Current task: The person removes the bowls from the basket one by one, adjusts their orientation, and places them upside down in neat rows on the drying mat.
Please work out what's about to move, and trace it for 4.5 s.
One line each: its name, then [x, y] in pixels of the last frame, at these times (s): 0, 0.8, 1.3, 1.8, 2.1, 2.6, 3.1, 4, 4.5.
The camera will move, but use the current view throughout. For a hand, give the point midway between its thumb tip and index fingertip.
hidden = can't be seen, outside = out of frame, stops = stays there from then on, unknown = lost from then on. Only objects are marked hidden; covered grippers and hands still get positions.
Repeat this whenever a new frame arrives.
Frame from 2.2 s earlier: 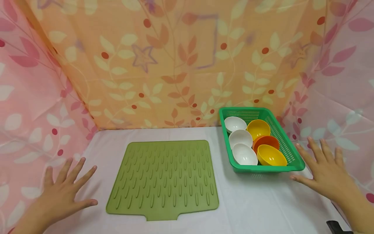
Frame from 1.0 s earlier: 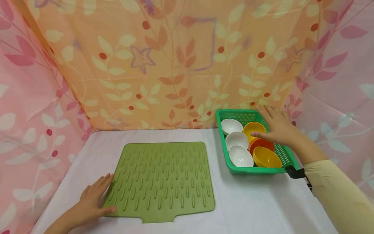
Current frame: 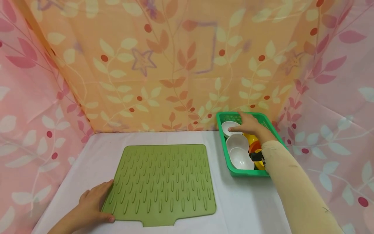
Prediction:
white bowl: [230, 128] [229, 128] [229, 128] [230, 125] [232, 119] [234, 120] [224, 139] [201, 176] [196, 178]
left hand: [112, 202] [113, 201] [112, 201] [112, 201] [112, 202] [112, 202] [113, 202] [121, 189] [165, 181]
right hand: [233, 120] [230, 130] [231, 132] [233, 128] [233, 122] [235, 120] [224, 139] [201, 177] [196, 180]

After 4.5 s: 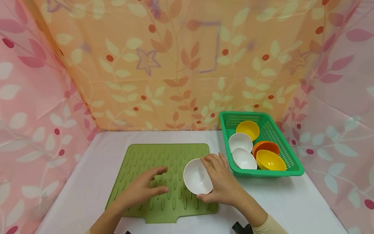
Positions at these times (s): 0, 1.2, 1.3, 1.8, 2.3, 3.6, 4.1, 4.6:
white bowl: [198, 177] [189, 176] [190, 177] [188, 180] [180, 178] [138, 156] stops
left hand: [167, 179] [179, 184] [179, 185] [179, 181] [170, 180] [131, 156] [132, 152] [134, 149]
right hand: [198, 179] [196, 174] [195, 175] [193, 176] [186, 179] [140, 156] stops

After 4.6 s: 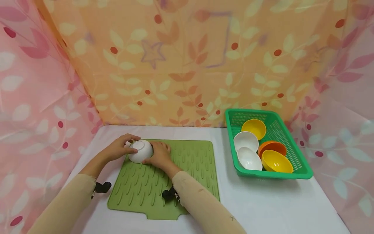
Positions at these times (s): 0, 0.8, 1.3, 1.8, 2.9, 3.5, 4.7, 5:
white bowl: [250, 159] [250, 159] [250, 159] [250, 159] [248, 159] [249, 158] [221, 175] [208, 183]
right hand: [144, 152] [160, 138] [223, 140] [250, 156] [248, 159] [247, 157] [219, 175] [206, 183]

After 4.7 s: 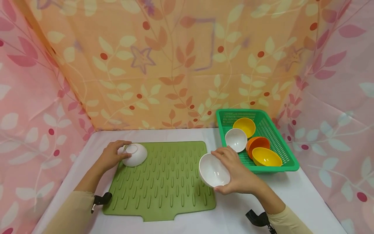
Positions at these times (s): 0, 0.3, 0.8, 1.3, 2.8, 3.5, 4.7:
white bowl: [214, 170] [202, 179] [199, 178] [196, 178] [190, 177] [183, 174] [166, 152]
left hand: [129, 150] [130, 149] [167, 172] [185, 182] [180, 179] [174, 178] [159, 153]
right hand: [212, 172] [200, 181] [198, 180] [194, 180] [196, 175] [191, 176] [171, 151]

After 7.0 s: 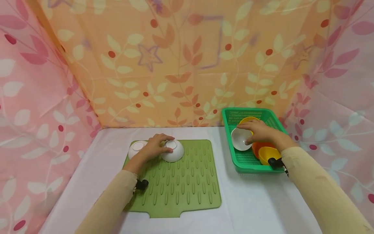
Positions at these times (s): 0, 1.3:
white bowl: [241, 139] [245, 121]
right hand: [241, 135] [247, 122]

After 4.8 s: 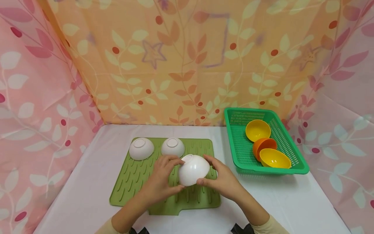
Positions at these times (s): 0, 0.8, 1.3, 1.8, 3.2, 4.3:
white bowl: [193, 170] [193, 170] [193, 159] [198, 148] [200, 149] [200, 150]
left hand: [183, 177] [184, 174] [185, 161] [191, 148] [196, 146] [202, 145]
right hand: [200, 168] [199, 172] [199, 161] [202, 150] [205, 152] [204, 160]

